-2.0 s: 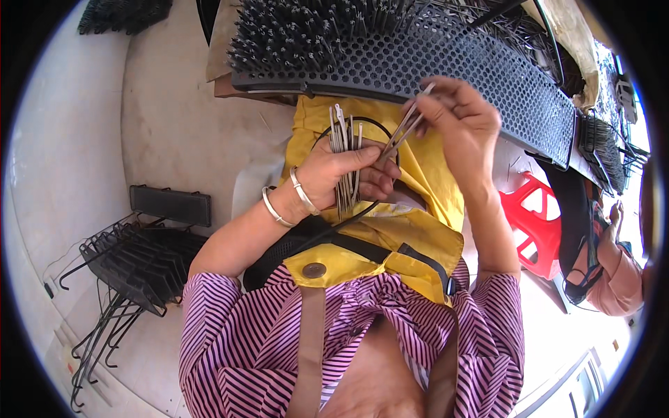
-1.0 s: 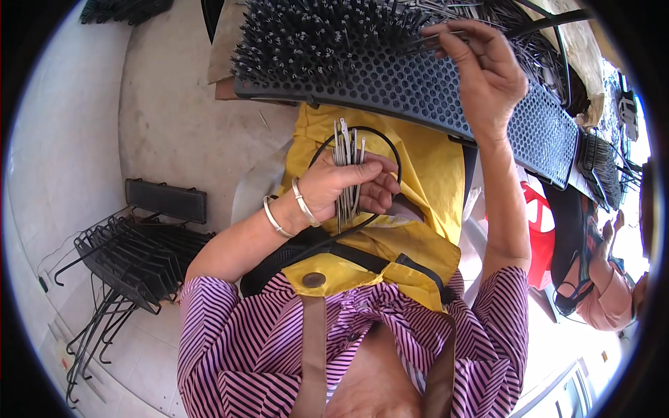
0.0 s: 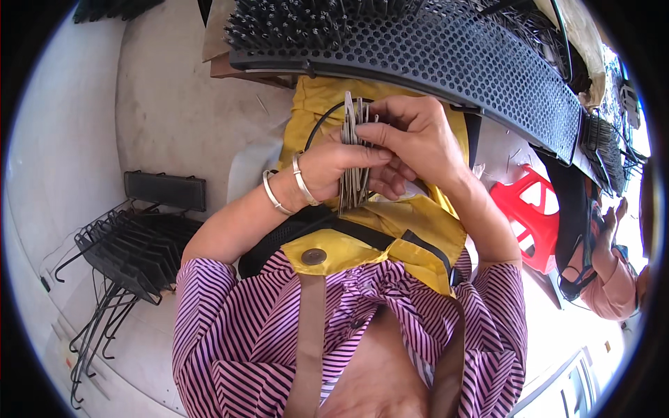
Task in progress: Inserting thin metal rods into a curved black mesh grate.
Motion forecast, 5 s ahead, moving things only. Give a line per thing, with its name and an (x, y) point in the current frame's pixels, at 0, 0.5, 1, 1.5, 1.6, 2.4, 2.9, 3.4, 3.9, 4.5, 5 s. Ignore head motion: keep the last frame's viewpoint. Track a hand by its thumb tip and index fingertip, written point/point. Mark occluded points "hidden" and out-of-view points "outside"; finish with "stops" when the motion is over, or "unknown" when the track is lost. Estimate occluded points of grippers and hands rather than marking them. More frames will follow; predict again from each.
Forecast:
bundle of thin metal rods: (354, 153) (342, 147) (341, 141) (342, 142) (341, 142) (350, 147) (338, 139) (343, 136) (344, 138) (344, 140) (350, 160)
few thin metal rods: hidden (392, 122) (418, 10) (403, 10) hidden hidden hidden hidden hidden hidden hidden
thin metal rod: hidden hidden hidden hidden hidden hidden (383, 116) outside hidden hidden hidden
thin metal rod: hidden hidden hidden hidden hidden hidden hidden hidden hidden (371, 115) (422, 72)
left hand: (386, 149)/(403, 151) (373, 137)/(387, 138) (368, 127)/(386, 127) (370, 128)/(386, 129) (370, 127)/(385, 129) (380, 146)/(403, 141) (364, 117)/(383, 125) (366, 120)/(379, 119) (367, 124)/(381, 119) (376, 135)/(383, 125) (369, 136)/(383, 145)
right hand: (369, 124)/(369, 125) (403, 101)/(402, 85) (439, 7)/outside (407, 4)/outside (394, 1)/outside (360, 109)/(361, 102) (400, 90)/(394, 89) outside outside (369, 107)/(375, 107) (467, 40)/(454, 43)

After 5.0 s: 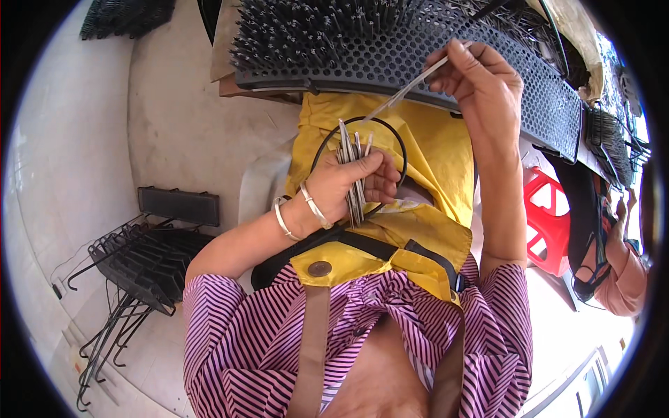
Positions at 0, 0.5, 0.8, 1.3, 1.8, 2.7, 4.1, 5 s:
bundle of thin metal rods: (353, 172) (338, 149) (334, 150) (332, 152) (325, 150) (355, 175) (358, 143) (354, 144)
thin metal rod: (416, 82) (404, 83) (417, 40) hidden hidden hidden hidden hidden
thin metal rod: hidden hidden (384, 105) (385, 108) (367, 122) (352, 1) hidden hidden
left hand: (370, 148)/(385, 157) (357, 126)/(373, 132) (358, 133)/(362, 133) (358, 133)/(363, 138) (351, 134)/(355, 132) (377, 180)/(390, 181) (376, 136)/(397, 134) (375, 139)/(396, 135)
right hand: (457, 46)/(445, 50) (427, 46)/(418, 53) (447, 16)/(439, 10) (369, 9)/outside (379, 91)/(365, 62) outside (455, 26)/(449, 16) (366, 24)/(381, 27)

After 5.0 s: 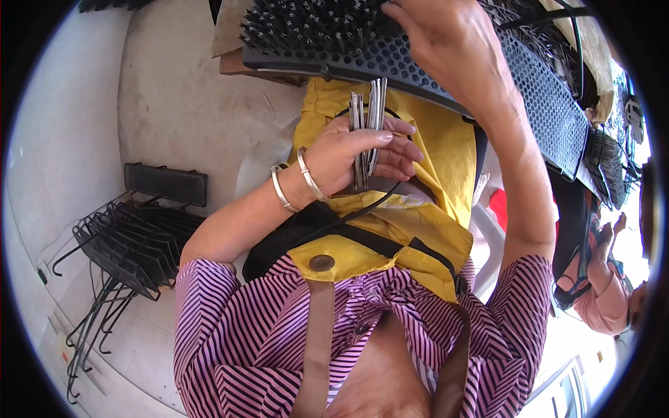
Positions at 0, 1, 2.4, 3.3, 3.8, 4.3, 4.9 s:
bundle of thin metal rods: (366, 136) (362, 149) (345, 136) (342, 135) (340, 134) (340, 132) (337, 129)
small bunch of metal rods: hidden (401, 139) (463, 34) (462, 32) (463, 34) (464, 28) (456, 29)
left hand: (389, 134)/(409, 131) (395, 140)/(419, 150) (366, 111)/(397, 120) (363, 109)/(394, 117) (360, 106)/(391, 116) (358, 104)/(391, 112) unknown
right hand: (400, 14)/(415, 20) (414, 112)/(412, 108) (504, 36)/(502, 27) (500, 35)/(498, 24) (495, 37)/(493, 24) (486, 30)/(487, 22) (486, 32)/(483, 18)

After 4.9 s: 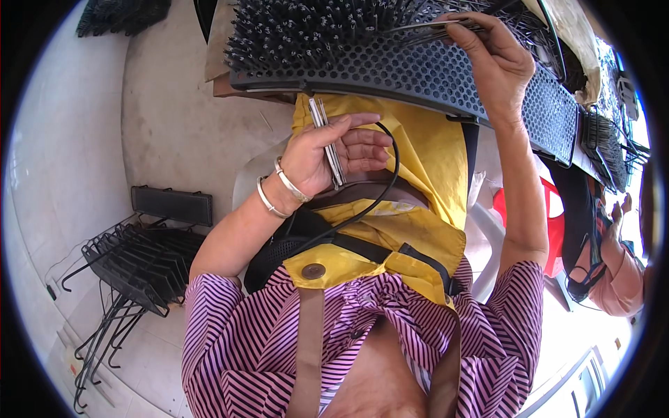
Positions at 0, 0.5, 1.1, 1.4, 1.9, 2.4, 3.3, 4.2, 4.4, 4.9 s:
bundle of thin metal rods: (327, 140) (325, 138) (356, 139) (353, 144) (347, 142) (345, 145) (350, 137) (353, 151) (345, 146) (343, 146)
small bunch of metal rods: (430, 31) (431, 32) (388, 114) (374, 128) (396, 130) (440, 35) hidden hidden hidden hidden
thin metal rod: hidden hidden hidden hidden (376, 115) (361, 130) hidden (374, 145) (394, 112) (404, 29)
bent thin metal rod: hidden hidden hidden hidden (364, 104) (351, 109) (354, 110) (370, 117) (358, 109) (356, 110)
right hand: (458, 30)/(454, 16) (461, 34)/(460, 19) (395, 185)/(390, 166) (408, 171)/(401, 152) (414, 104)/(409, 98) (470, 34)/(472, 17) (398, 47)/(395, 39) (387, 114)/(384, 105) (416, 83)/(413, 72) (417, 22)/(426, 2)

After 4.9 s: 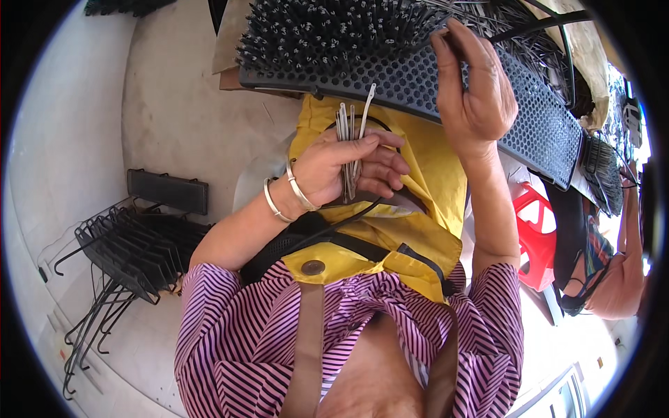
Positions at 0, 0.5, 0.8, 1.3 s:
bent thin metal rod: (365, 117) (368, 116) (377, 128) (378, 39)
left hand: (371, 131)/(398, 142) (373, 130)/(404, 143) (382, 147)/(410, 158) (373, 130)/(404, 141)
right hand: (437, 37)/(450, 19) (410, 59)/(401, 37) (391, 100)/(391, 83) (397, 23)/(410, 10)

